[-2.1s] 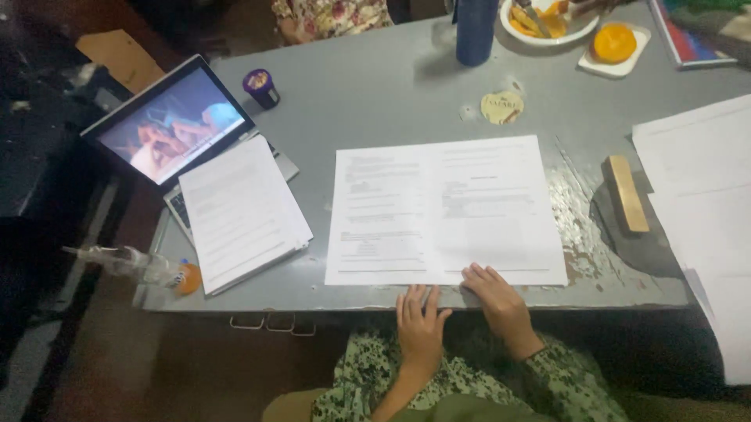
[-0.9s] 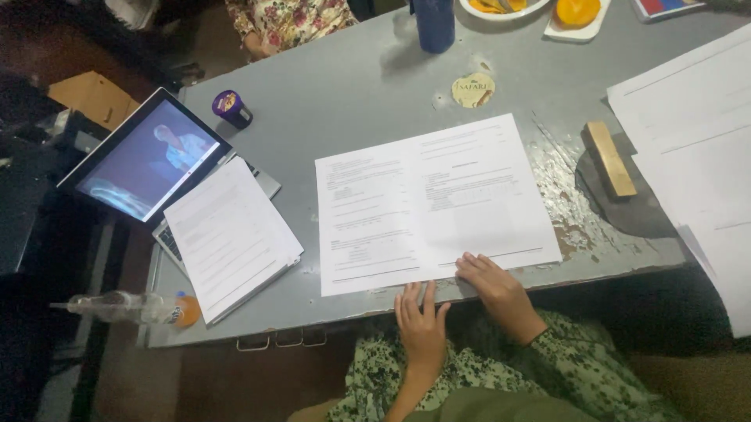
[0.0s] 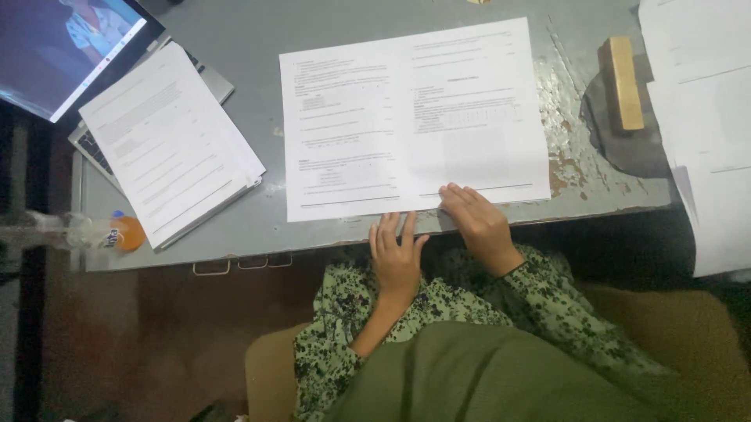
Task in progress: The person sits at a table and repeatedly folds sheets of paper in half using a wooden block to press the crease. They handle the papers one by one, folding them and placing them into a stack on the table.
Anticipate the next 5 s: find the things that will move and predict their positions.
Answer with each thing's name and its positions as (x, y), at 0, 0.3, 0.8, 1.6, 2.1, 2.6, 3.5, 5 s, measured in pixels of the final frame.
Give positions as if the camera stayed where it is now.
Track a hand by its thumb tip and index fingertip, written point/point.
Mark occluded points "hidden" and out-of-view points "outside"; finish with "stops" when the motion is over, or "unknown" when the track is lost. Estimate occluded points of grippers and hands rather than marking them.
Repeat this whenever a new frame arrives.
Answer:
open printed paper sheets: (412, 120) (412, 120) (412, 120) (419, 153) (417, 157) (414, 156) (410, 157) (421, 156)
left hand: (428, 236)/(412, 214) (427, 235)/(412, 213) (429, 234)/(413, 215) (418, 225)/(431, 235) (421, 228)/(432, 236) (424, 234)/(427, 242) (426, 240)/(424, 243) (421, 238)/(420, 243)
right hand: (442, 208)/(441, 203) (442, 207)/(441, 202) (444, 211)/(442, 204) (452, 236)/(445, 230) (450, 239)/(447, 230) (449, 238)/(450, 239) (426, 244)/(419, 234) (416, 222)/(396, 195)

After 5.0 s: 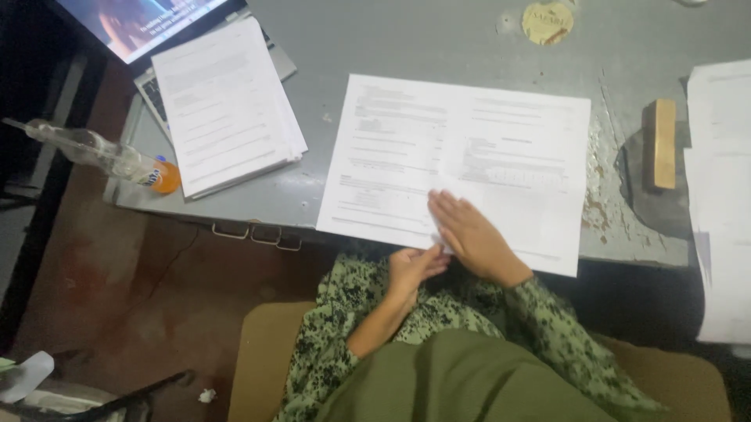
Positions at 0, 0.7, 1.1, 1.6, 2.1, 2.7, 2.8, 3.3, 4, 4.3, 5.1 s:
open printed paper sheets: (458, 170) (477, 166) (473, 157) (471, 156) (456, 114) (452, 105) (451, 104) (450, 109) (444, 108) (445, 101) (442, 107)
left hand: (438, 248)/(435, 253) (393, 176)/(383, 174) (391, 165)/(380, 163) (387, 167)/(377, 163) (373, 124)/(365, 117) (370, 119)/(360, 112) stops
right hand: (439, 230)/(425, 200) (444, 220)/(449, 183) (387, 190)/(391, 163) (486, 165)/(489, 144) (444, 139)/(474, 108) (441, 132)/(456, 103) (441, 132)/(455, 102) (426, 136)/(419, 116) (495, 116)/(504, 93) (503, 121)/(512, 94) (458, 127)/(475, 101)

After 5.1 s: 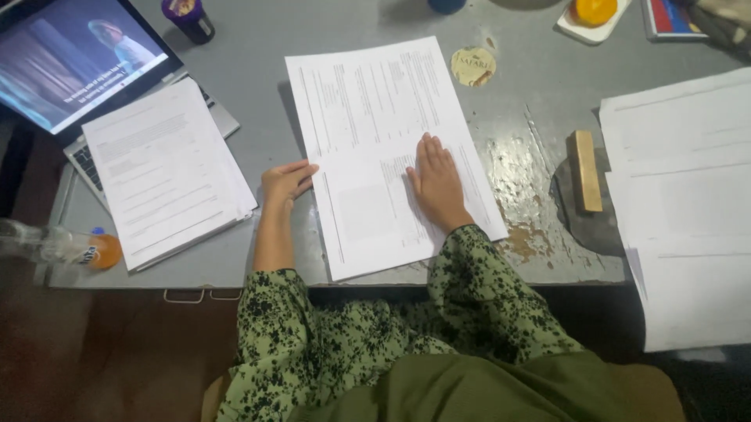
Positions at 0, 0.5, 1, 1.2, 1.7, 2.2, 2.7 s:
open printed paper sheets: (388, 151) (387, 150) (390, 148) (390, 148) (386, 147) (386, 151) (405, 199)
left hand: (317, 168)/(307, 163) (316, 168)/(304, 162) (318, 166)/(306, 159) (317, 164)/(305, 158) (304, 143)/(296, 134) (319, 181)/(327, 170) (352, 276)/(359, 277)
right hand: (406, 170)/(419, 143) (439, 163)/(452, 140) (439, 163)/(454, 137) (437, 163)/(451, 136) (434, 162)/(447, 134) (434, 166)/(446, 137) (464, 208)/(452, 178)

